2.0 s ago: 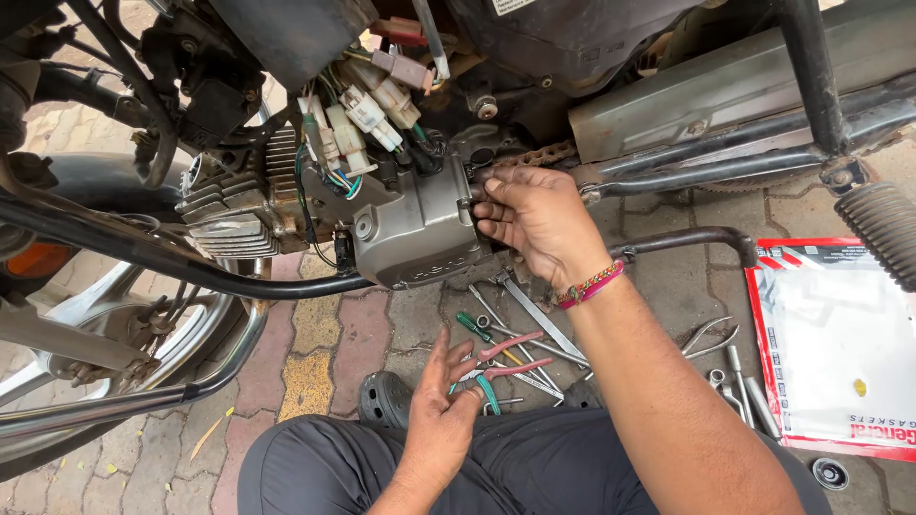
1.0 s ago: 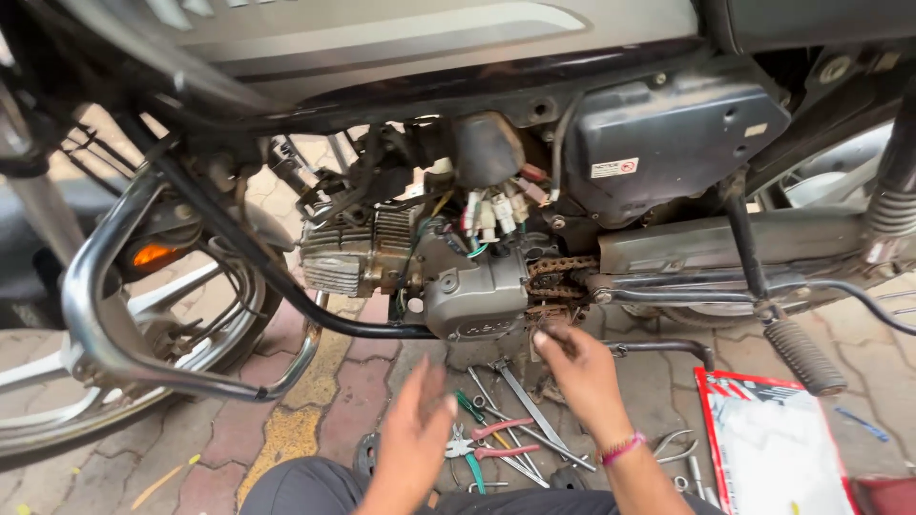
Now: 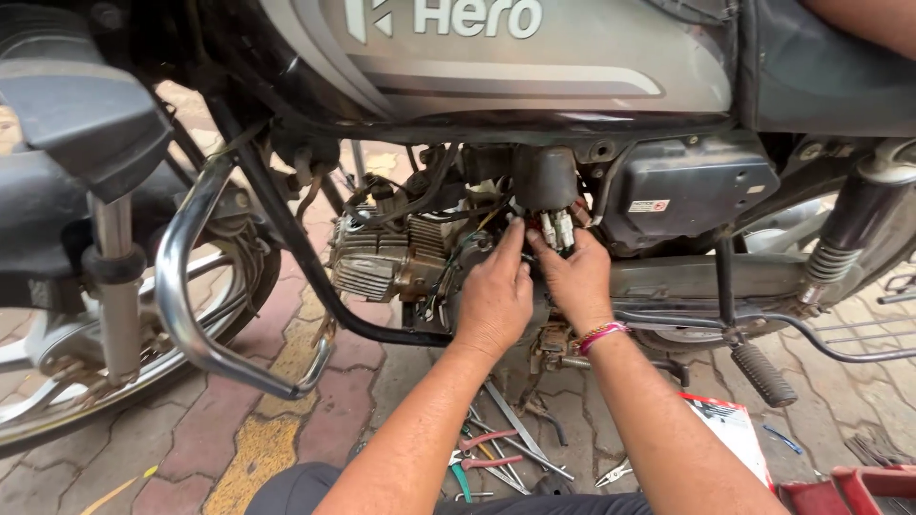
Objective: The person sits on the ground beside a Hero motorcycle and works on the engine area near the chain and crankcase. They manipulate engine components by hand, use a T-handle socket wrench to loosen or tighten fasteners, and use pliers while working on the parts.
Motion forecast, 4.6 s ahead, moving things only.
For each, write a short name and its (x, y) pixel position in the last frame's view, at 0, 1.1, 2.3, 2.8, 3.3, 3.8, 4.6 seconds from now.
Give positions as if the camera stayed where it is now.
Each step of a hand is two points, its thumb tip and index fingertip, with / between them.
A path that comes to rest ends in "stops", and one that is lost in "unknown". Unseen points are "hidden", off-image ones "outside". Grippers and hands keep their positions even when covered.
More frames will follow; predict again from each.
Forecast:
black rubber wiring boot: (545, 177) (551, 174) (568, 188) (568, 187) (563, 196) (568, 207) (578, 219)
wiring bundle with white connectors: (552, 230) (555, 226) (570, 241) (566, 241) (562, 249) (564, 261) (569, 267)
left hand: (526, 271)/(516, 219) (542, 265)/(513, 193) (545, 239)/(533, 234) (553, 239)/(536, 238) (525, 250)/(517, 242) (541, 263)/(529, 258) (554, 264)/(536, 264)
right hand: (533, 234)/(544, 231) (538, 237)/(596, 188) (594, 237)/(620, 207) (602, 204)/(607, 225) (600, 224)/(602, 238) (605, 237)/(609, 248) (618, 245)/(621, 258)

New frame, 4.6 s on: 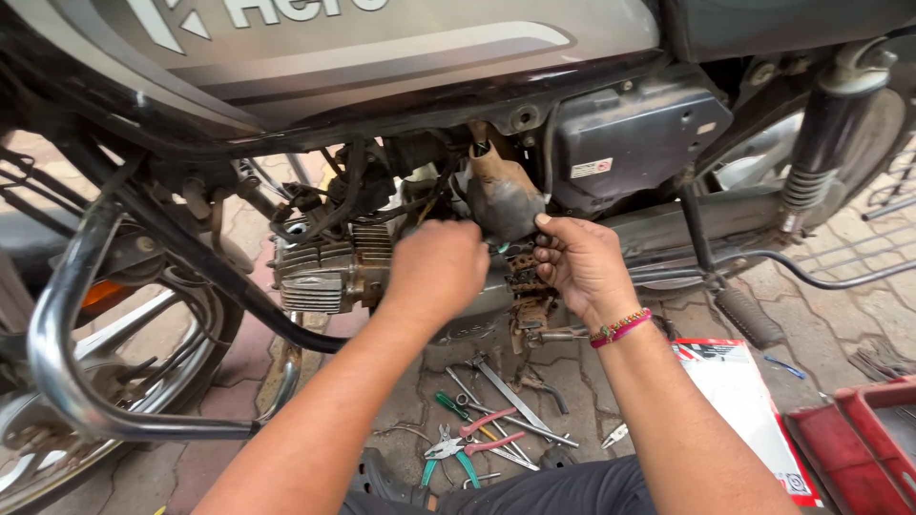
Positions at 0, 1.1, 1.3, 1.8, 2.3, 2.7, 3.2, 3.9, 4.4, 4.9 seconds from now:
black rubber wiring boot: (502, 195) (485, 184) (472, 185) (487, 186) (495, 148) (530, 178) (505, 185) (496, 172) (494, 179) (491, 178)
black sleeved cable with green and yellow wires: (426, 207) (426, 207) (426, 207) (426, 207) (426, 207) (426, 207) (426, 207) (426, 207) (430, 193) (433, 178)
left hand: (482, 249)/(466, 252) (507, 214)/(473, 220) (493, 211)/(468, 217) (487, 200)/(454, 171) (506, 154)/(501, 128) (530, 150)/(518, 152) (498, 155)/(490, 147) (489, 172)/(489, 187) (456, 180)/(445, 151) (447, 191)/(415, 162)
right hand: (545, 215)/(551, 228) (509, 225)/(533, 178) (504, 218)/(528, 158) (530, 165)/(539, 152) (511, 173)/(508, 135) (553, 219)/(566, 186) (507, 230)/(525, 174) (504, 214)/(528, 194) (491, 202)/(514, 181) (490, 207)/(514, 181)

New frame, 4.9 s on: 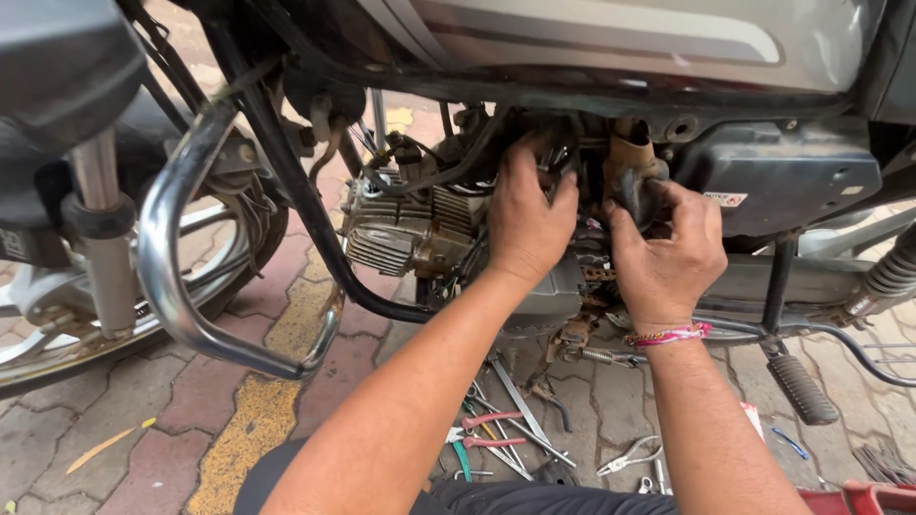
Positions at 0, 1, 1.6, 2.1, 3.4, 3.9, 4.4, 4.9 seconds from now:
black sleeved cable with green and yellow wires: (555, 160) (591, 159) (573, 151) (576, 146) (529, 191) (533, 187) (548, 171) (556, 164)
left hand: (581, 177)/(558, 138) (600, 172)/(575, 161) (576, 157)/(573, 143) (566, 153)/(560, 144) (592, 206)/(573, 182) (586, 200)/(571, 181) (567, 195)/(581, 184) (577, 197)/(579, 198)
right hand: (618, 207)/(661, 187) (621, 201)/(664, 188) (617, 217)/(653, 200) (628, 207)/(641, 188) (634, 198)/(647, 185) (640, 200)/(650, 185) (628, 197)/(646, 182) (637, 198)/(652, 177)

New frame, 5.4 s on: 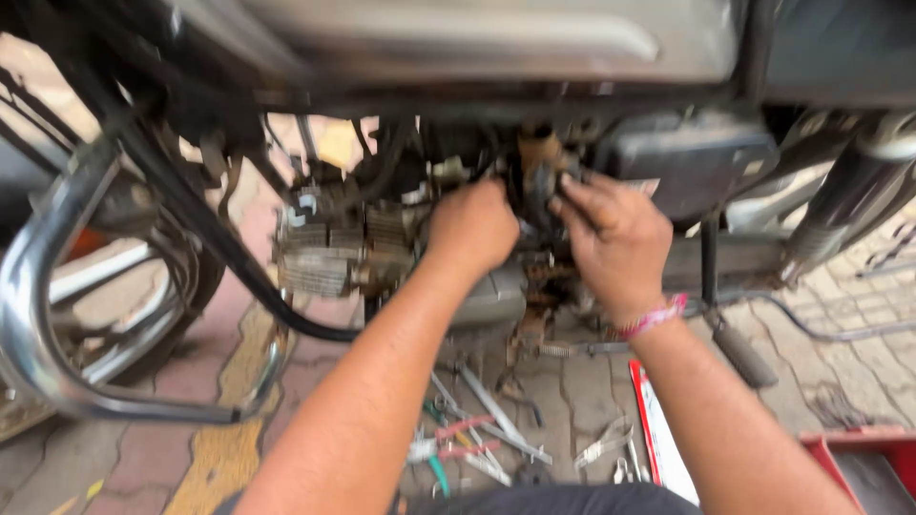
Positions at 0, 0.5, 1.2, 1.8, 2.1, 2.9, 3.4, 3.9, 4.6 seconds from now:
black sleeved cable with green and yellow wires: (487, 164) (463, 200) (462, 201) (478, 179) (474, 168) (486, 174) (486, 173) (487, 170) (491, 166)
left hand: (503, 214)/(503, 210) (510, 229)/(512, 215) (501, 227)/(504, 219) (520, 222)/(504, 233) (516, 218)/(501, 217) (494, 210)/(502, 207) (506, 207)/(499, 208) (499, 208)/(504, 202) (496, 201)/(503, 199)
right hand: (554, 209)/(567, 187) (552, 200)/(573, 190) (543, 232)/(587, 195) (554, 238)/(591, 187) (552, 229)/(587, 194) (547, 227)/(574, 212) (547, 214)/(577, 219) (546, 217)/(573, 222) (540, 217)/(567, 225)

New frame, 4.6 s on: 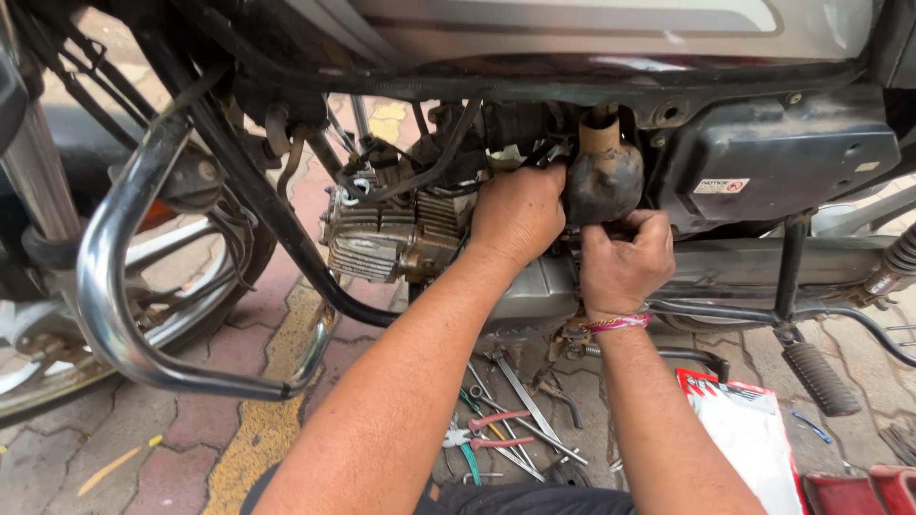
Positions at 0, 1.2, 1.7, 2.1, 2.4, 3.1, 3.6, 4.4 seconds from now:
left hand: (547, 195)/(555, 193) (547, 189)/(553, 184) (548, 184)/(557, 177) (552, 185)/(556, 184) (552, 187)/(553, 189) (559, 212)/(560, 206) (552, 210)/(550, 218) (564, 217)/(563, 189)
right hand: (594, 213)/(623, 223) (580, 246)/(616, 237) (551, 225)/(559, 201) (552, 228)/(560, 196) (554, 224)/(552, 208) (561, 227)/(559, 219) (578, 252)/(571, 235) (634, 421)/(622, 411)

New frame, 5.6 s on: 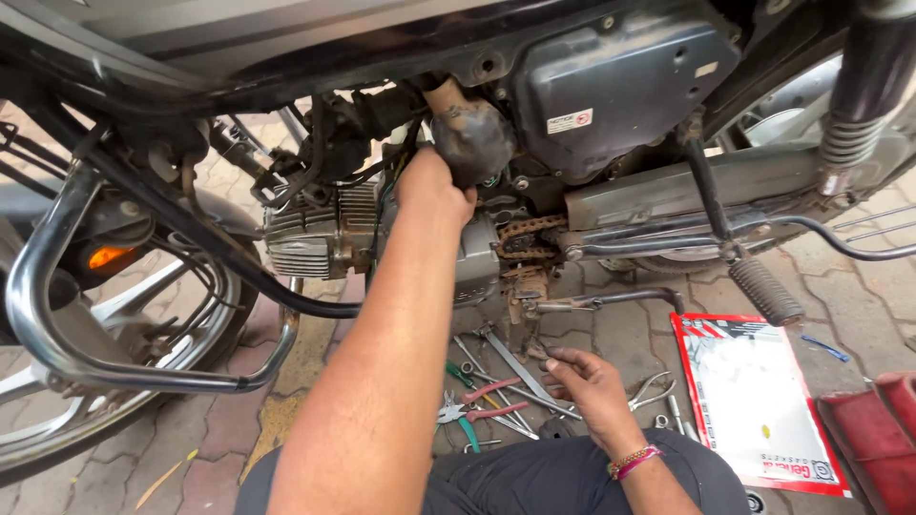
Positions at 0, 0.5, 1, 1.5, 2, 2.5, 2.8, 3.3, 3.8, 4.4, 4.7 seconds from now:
black sleeved cable with green and yellow wires: (404, 150) (405, 136) (398, 140) (379, 169) (388, 153) (396, 147) (389, 184) (402, 154) (402, 166) (394, 167) (403, 160)
left hand: (433, 145)/(442, 150) (434, 134)/(446, 132) (399, 158)/(400, 167) (433, 236)/(421, 192) (414, 199)/(400, 188) (413, 172)/(409, 179) (396, 244)/(392, 245) (402, 173)/(395, 155) (398, 189)/(402, 160) (390, 185)/(397, 162) (405, 162)/(406, 177)
right hand: (555, 363)/(551, 352) (549, 364)/(543, 351) (555, 368)/(550, 356) (549, 372)/(546, 362) (543, 373)/(540, 364) (545, 372)/(541, 364) (540, 375)/(538, 364) (544, 375)/(543, 365) (502, 364)/(509, 336) (393, 175)/(392, 185) (405, 180)/(405, 183)

